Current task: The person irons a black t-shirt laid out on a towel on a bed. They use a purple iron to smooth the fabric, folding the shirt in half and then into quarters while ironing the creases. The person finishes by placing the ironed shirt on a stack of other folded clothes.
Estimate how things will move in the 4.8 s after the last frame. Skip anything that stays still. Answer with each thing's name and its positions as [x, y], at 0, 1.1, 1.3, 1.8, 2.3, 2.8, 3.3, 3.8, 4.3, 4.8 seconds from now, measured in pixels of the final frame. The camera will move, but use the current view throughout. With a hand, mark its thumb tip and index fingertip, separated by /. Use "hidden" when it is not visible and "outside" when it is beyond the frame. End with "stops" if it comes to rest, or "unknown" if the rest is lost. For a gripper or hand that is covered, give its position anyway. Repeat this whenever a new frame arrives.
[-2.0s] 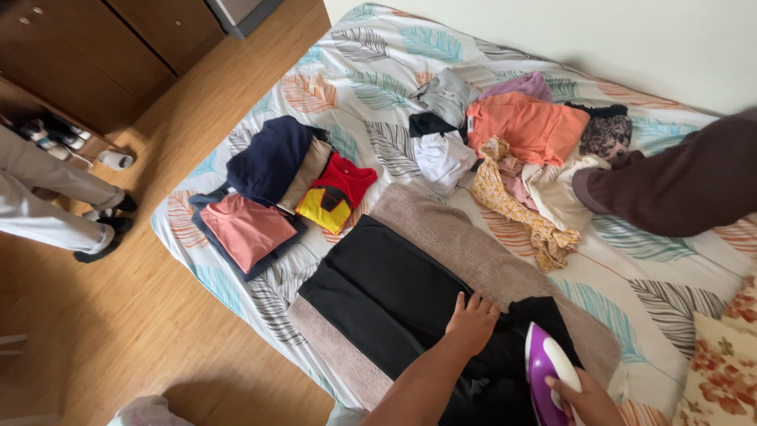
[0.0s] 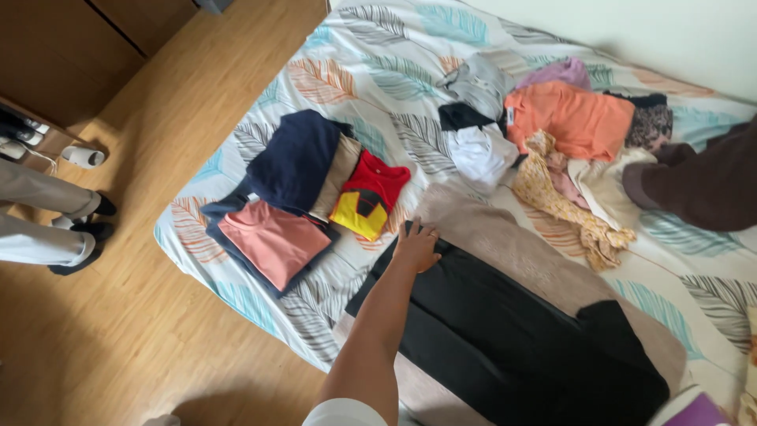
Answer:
black t-shirt: [509, 337] [499, 341] [503, 345] [511, 345] [514, 346] [510, 345] [510, 365] [502, 359] [498, 359] [503, 365]
purple and white iron: [692, 411] [413, 199] [527, 274] outside outside outside stops
left hand: [437, 257]/[435, 231] [404, 223]/[409, 221] [410, 228]/[411, 219] [404, 235]/[406, 230] [406, 239]/[408, 234] [404, 236]/[408, 231] [390, 242]/[392, 239] [372, 264]/[377, 264] [380, 263]/[365, 251] [376, 269]/[370, 259]
right hand: [698, 407]/[701, 396] [492, 316]/[506, 319] [555, 371]/[562, 378] outside outside [626, 353]/[642, 358] outside/[659, 420] outside outside outside/[640, 425]

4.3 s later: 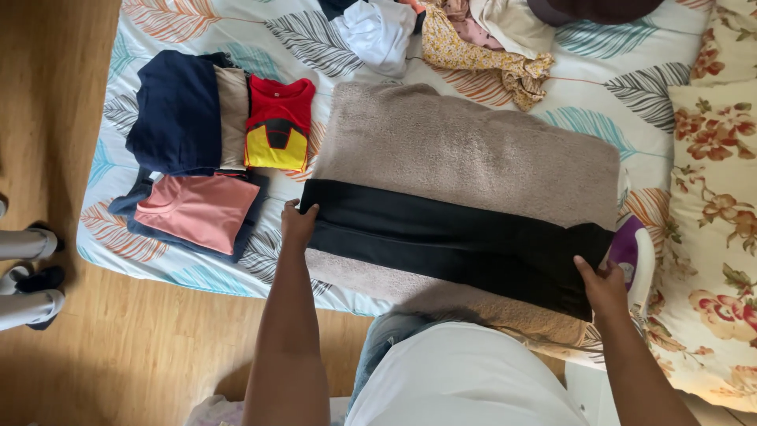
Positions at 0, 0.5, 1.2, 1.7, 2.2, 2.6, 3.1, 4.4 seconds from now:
black t-shirt: [455, 243] [460, 247] [460, 242] [474, 219] [470, 205] [470, 203] [460, 215] [471, 215]
purple and white iron: [632, 258] [632, 258] [632, 258] [632, 258] [632, 258] [632, 258] [632, 258] [661, 258]
left hand: [315, 207]/[297, 202] [313, 214]/[305, 208] [325, 206]/[307, 203] [311, 180]/[311, 173] [327, 187]/[310, 172] [331, 180]/[313, 181] [315, 180]/[306, 172] [358, 207]/[336, 189]
right hand: [579, 260]/[595, 262] [589, 252]/[594, 241] [581, 273]/[591, 238] [616, 249]/[637, 210] [596, 239]/[618, 222] [594, 234]/[612, 209] [592, 258]/[603, 241] [623, 267]/[638, 277]

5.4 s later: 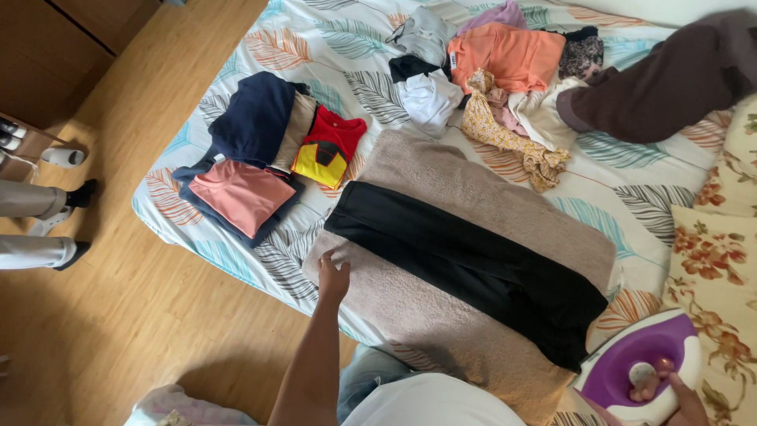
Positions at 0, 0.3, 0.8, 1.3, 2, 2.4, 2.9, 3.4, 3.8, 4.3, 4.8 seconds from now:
black t-shirt: [467, 263] [468, 272] [482, 291] [473, 283] [469, 288] [470, 290] [455, 268] stops
purple and white iron: [639, 367] [593, 379] [382, 261] [347, 229] [363, 225] [418, 255] [449, 285] [482, 307] [513, 314] [493, 289] [503, 300]
left hand: [346, 265]/[334, 253] [340, 242]/[330, 235] [358, 223]/[354, 229] [353, 221]/[353, 228] [354, 223]/[353, 232] [352, 223]/[349, 229] [408, 240]/[418, 211] [396, 240]/[406, 204] [389, 231]/[400, 195] [400, 257]/[421, 234] [397, 256]/[418, 234]
right hand: [676, 375]/[663, 366] [634, 392]/[615, 373] [385, 264]/[395, 266] [343, 239]/[353, 237] [349, 237]/[360, 243] [417, 263]/[420, 270] [439, 289]/[446, 299] [472, 309]/[474, 316] [498, 312]/[499, 319] [468, 285]/[484, 288] [482, 297]/[489, 302]

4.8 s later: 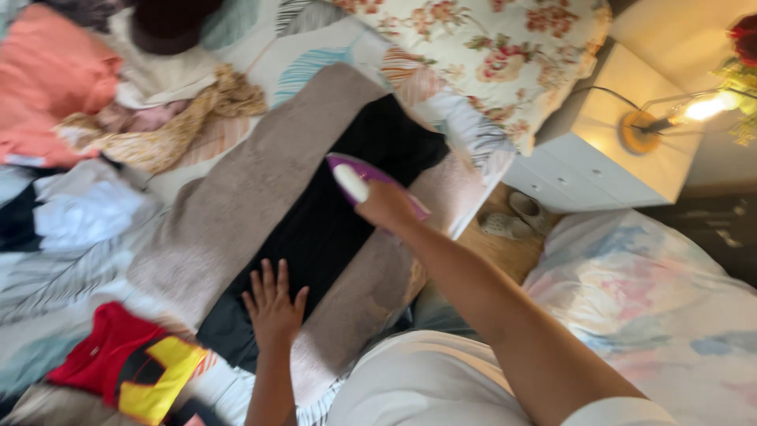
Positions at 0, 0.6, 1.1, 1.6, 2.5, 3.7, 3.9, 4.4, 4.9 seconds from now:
black t-shirt: [322, 227] [322, 227] [322, 227] [322, 227] [334, 235] [341, 237] [346, 236] [350, 231] [354, 228]
purple and white iron: [369, 189] [398, 168] [419, 154] [439, 160] [461, 133] [432, 170] [419, 180] [456, 137] [456, 128]
left hand: [306, 291]/[280, 264] [304, 297]/[278, 272] [304, 302]/[274, 280] [359, 225]/[338, 211] [367, 183]/[353, 176] [370, 213]/[365, 218] [369, 219]/[363, 222] [421, 226]/[400, 195] [382, 181]/[374, 174]
right hand: [363, 208]/[368, 198] [389, 173]/[401, 168] [413, 148]/[418, 146] [441, 161]/[449, 157] [462, 135]/[470, 131] [449, 172]/[439, 166] [430, 185]/[419, 173] [461, 143]/[466, 138] [462, 133]/[464, 130]

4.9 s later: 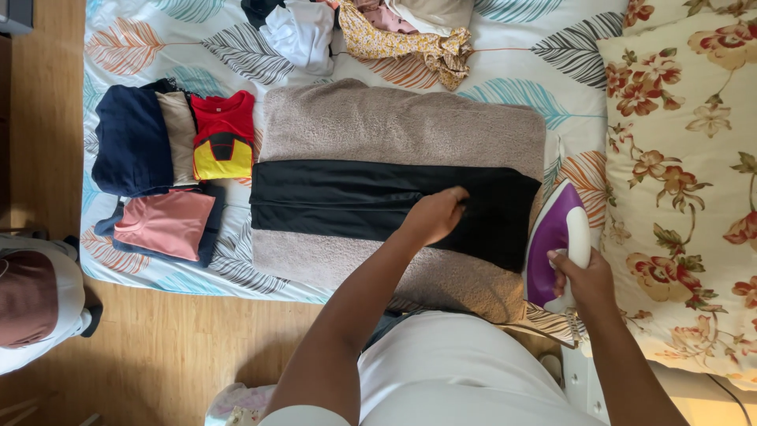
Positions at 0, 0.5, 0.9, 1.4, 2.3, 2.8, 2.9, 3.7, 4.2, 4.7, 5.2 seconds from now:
purple and white iron: [557, 248] [505, 240] [498, 238] [506, 237] [508, 249] [522, 250] [538, 258] [557, 253] [557, 253] [568, 253] [424, 262]
left hand: [459, 208]/[463, 198] [440, 210]/[436, 183] [438, 203]/[443, 181] [426, 208]/[432, 193] [434, 229]/[437, 198] [416, 182]/[420, 169] [406, 182]/[409, 168] [395, 190]/[403, 173] [397, 181]/[401, 164] [312, 221]/[296, 209] [279, 212]/[263, 215]
right hand: [555, 256]/[562, 257] [502, 251]/[512, 248] [491, 246]/[502, 243] [503, 245]/[512, 247] [500, 248]/[511, 253] [513, 249]/[525, 256] [533, 256]/[546, 262] [519, 193]/[535, 182] [566, 195]/[572, 194] [581, 260]/[597, 253] [457, 274]/[469, 257]

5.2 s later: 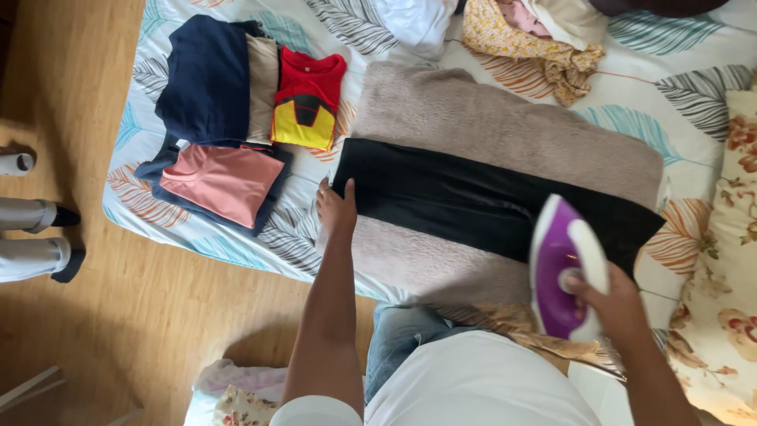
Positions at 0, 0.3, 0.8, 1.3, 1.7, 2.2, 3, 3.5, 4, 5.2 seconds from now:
black t-shirt: [491, 204] [502, 212] [497, 212] [489, 213] [487, 215] [504, 209] [546, 222] [541, 225] [532, 222] [525, 219]
purple and white iron: [565, 269] [460, 224] [416, 190] [363, 185] [354, 203] [502, 222] [513, 240] [477, 221] [443, 205] [541, 264]
left hand: [351, 182]/[326, 181] [355, 178]/[345, 180] [353, 181]/[352, 185] [356, 181]/[358, 183] [352, 181]/[353, 181] [411, 184]/[410, 176] [434, 174]/[440, 161] [433, 156]/[432, 154] [411, 202]/[397, 193] [417, 203]/[405, 198]
right hand: [571, 284]/[578, 269] [465, 230]/[479, 228] [433, 203]/[446, 201] [376, 197]/[392, 193] [365, 220]/[386, 218] [528, 237]/[537, 230] [517, 246]/[526, 235] [478, 230]/[488, 226] [440, 210]/[453, 212] [546, 261]/[554, 253]

